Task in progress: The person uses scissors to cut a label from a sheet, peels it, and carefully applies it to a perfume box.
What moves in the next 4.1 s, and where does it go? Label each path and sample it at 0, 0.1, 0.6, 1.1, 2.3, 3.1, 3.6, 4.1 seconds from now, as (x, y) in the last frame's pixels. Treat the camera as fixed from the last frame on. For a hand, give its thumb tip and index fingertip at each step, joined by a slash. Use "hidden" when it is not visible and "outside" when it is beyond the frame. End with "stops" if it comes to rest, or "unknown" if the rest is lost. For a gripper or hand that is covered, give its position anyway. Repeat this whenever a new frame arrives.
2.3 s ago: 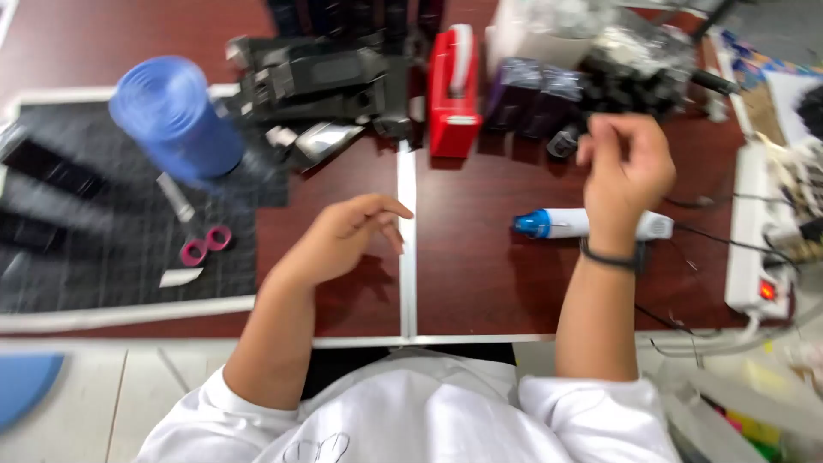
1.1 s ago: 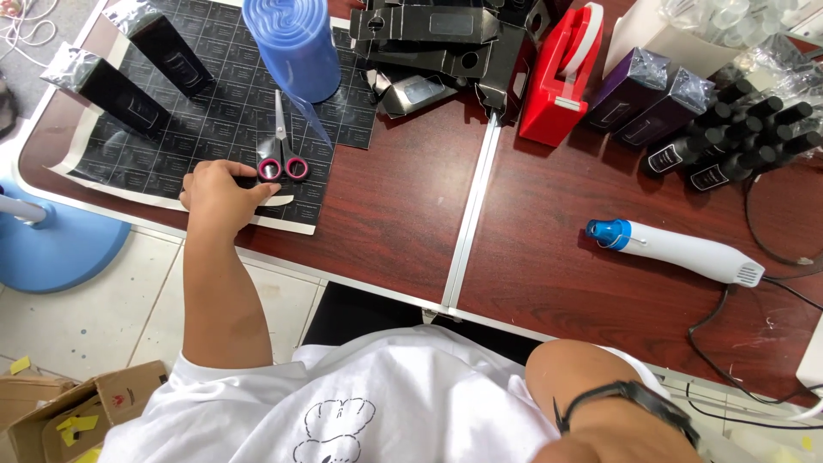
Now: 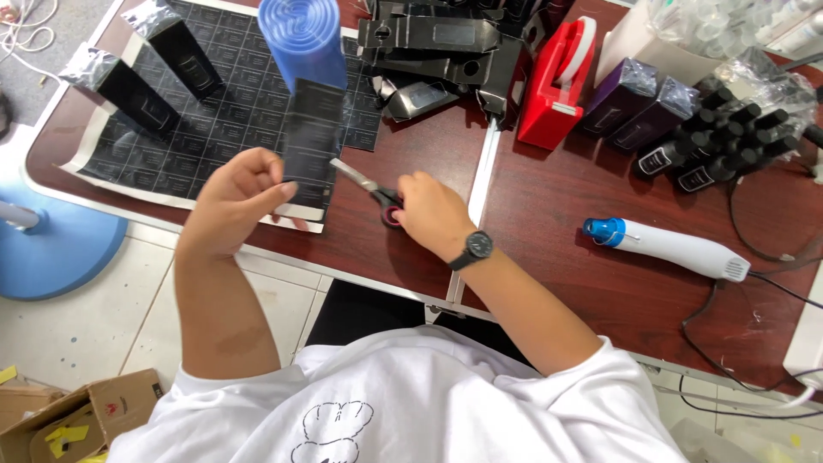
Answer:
scissors with pink and black handles: (375, 192) (399, 197) (523, 134) (559, 146) (458, 173) stops
black label strip with white end: (310, 149) (349, 146) (448, 132) (495, 103) (431, 84) (444, 90) (445, 94) (445, 98)
left hand: (292, 192)/(281, 181) (329, 183)/(318, 171) (412, 113)/(419, 97) (482, 139)/(475, 113) (451, 108)/(454, 109) (463, 117)/(459, 117) (459, 121)/(458, 121) (458, 124)/(457, 122)
right hand: (396, 218)/(406, 204) (416, 215)/(429, 211) (504, 155)/(509, 152) (524, 138)/(542, 141) (446, 183)/(457, 171) (454, 181)/(461, 174) stops

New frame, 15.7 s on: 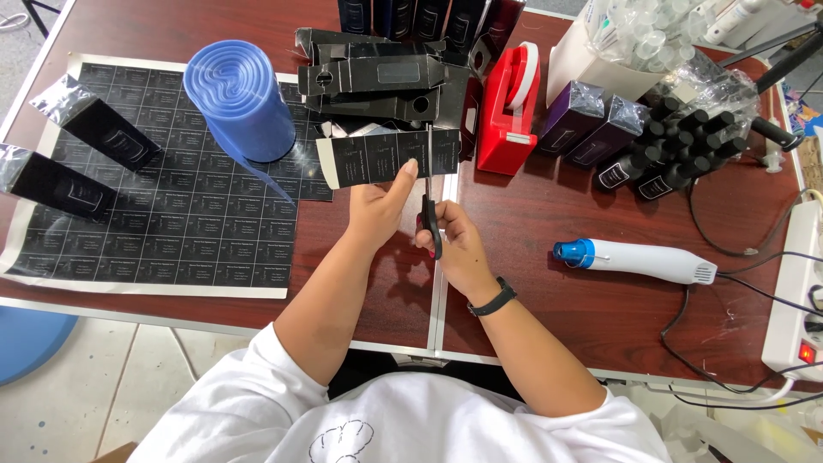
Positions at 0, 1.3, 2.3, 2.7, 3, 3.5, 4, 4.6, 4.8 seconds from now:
scissors with pink and black handles: (428, 203) (428, 203) (432, 203) (449, 192) (456, 189) (452, 210) (452, 225) stops
black label strip with white end: (387, 157) (387, 156) (376, 158) (377, 150) (384, 139) (409, 175) (336, 233) (225, 238) (230, 241)
small black label: hidden hidden (449, 152) (469, 137) (465, 159) (461, 208) stops
left hand: (405, 176)/(406, 165) (408, 172)/(413, 161) (419, 159)/(437, 148) (419, 157)/(436, 149) (415, 157)/(414, 150) (406, 205)/(394, 177) (311, 240)/(305, 224) (204, 241)/(203, 243) (210, 243)/(199, 236)
right hand: (412, 233)/(420, 226) (410, 233)/(421, 227) (413, 230)/(426, 227) (427, 221)/(438, 217) (439, 201)/(450, 192) (469, 224)/(471, 211) (483, 231)/(477, 212) (472, 224)/(468, 203) (474, 222)/(469, 204)

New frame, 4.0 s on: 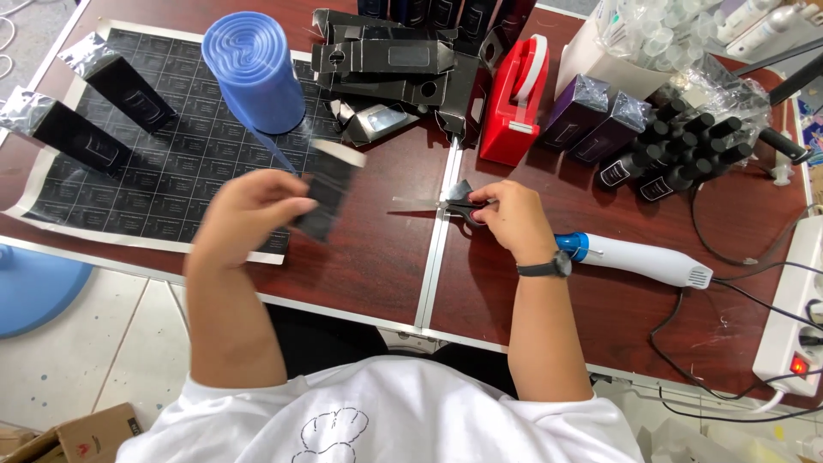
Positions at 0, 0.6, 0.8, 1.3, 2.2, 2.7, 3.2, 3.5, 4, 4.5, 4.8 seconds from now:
scissors with pink and black handles: (447, 207) (444, 209) (444, 208) (428, 217) (395, 197) (390, 190) (392, 200) (392, 217) (353, 238) (237, 197) (239, 192)
black label strip with white end: (327, 190) (226, 193) (231, 197) (232, 212) stops
small black label: (460, 190) (460, 190) (460, 190) (460, 190) (449, 194) (451, 178) (437, 205) (432, 205) (434, 205) (433, 208) (428, 200)
left hand: (306, 203)/(303, 188) (207, 199)/(205, 200) (212, 202)/(202, 194) (288, 150)/(287, 154) (416, 224)/(421, 197) (452, 188)/(455, 171) (399, 257)/(400, 193) (388, 245)/(394, 209) (364, 253)/(366, 230) (246, 211)/(244, 192) (250, 200)/(245, 172)
right hand: (478, 215)/(473, 196) (467, 205)/(464, 185) (469, 205)/(465, 187) (471, 198)/(461, 180) (444, 205)/(465, 185) (462, 182)/(470, 174) (447, 198)/(434, 193) (440, 202)/(423, 195) (441, 196)/(425, 189) (440, 198)/(424, 190) (438, 191)/(439, 171)

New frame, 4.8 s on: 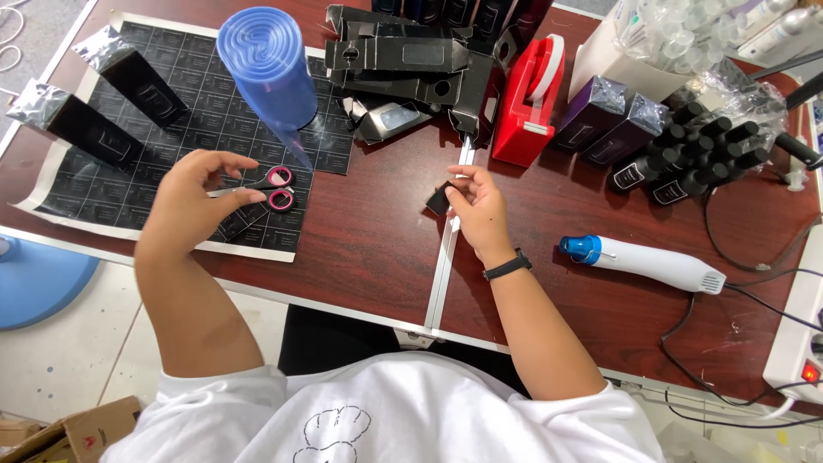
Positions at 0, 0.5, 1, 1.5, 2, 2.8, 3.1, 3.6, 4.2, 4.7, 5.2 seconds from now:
small black label: (440, 199) (460, 169) (474, 156) (478, 150) (482, 153) (462, 147) (459, 148) (465, 154) (462, 155) (459, 156) (448, 146)
left hand: (262, 197)/(257, 168) (461, 164)/(456, 149) (467, 145)/(467, 133) (444, 126)/(453, 123) (465, 151)/(465, 143) (449, 143)/(450, 136) (446, 139)/(447, 134) (454, 144)/(454, 138) (455, 144)/(454, 137) (461, 149)/(454, 139) (452, 142)/(441, 132)
right hand: (450, 190)/(451, 171) (477, 168)/(479, 165) (492, 163)/(496, 164) (488, 166)/(488, 170) (491, 157)/(497, 150) (475, 155)/(479, 155) (471, 157)/(474, 150) (487, 163)/(479, 160) (485, 163)/(477, 158) (478, 162)/(472, 159) (467, 155)/(464, 147)

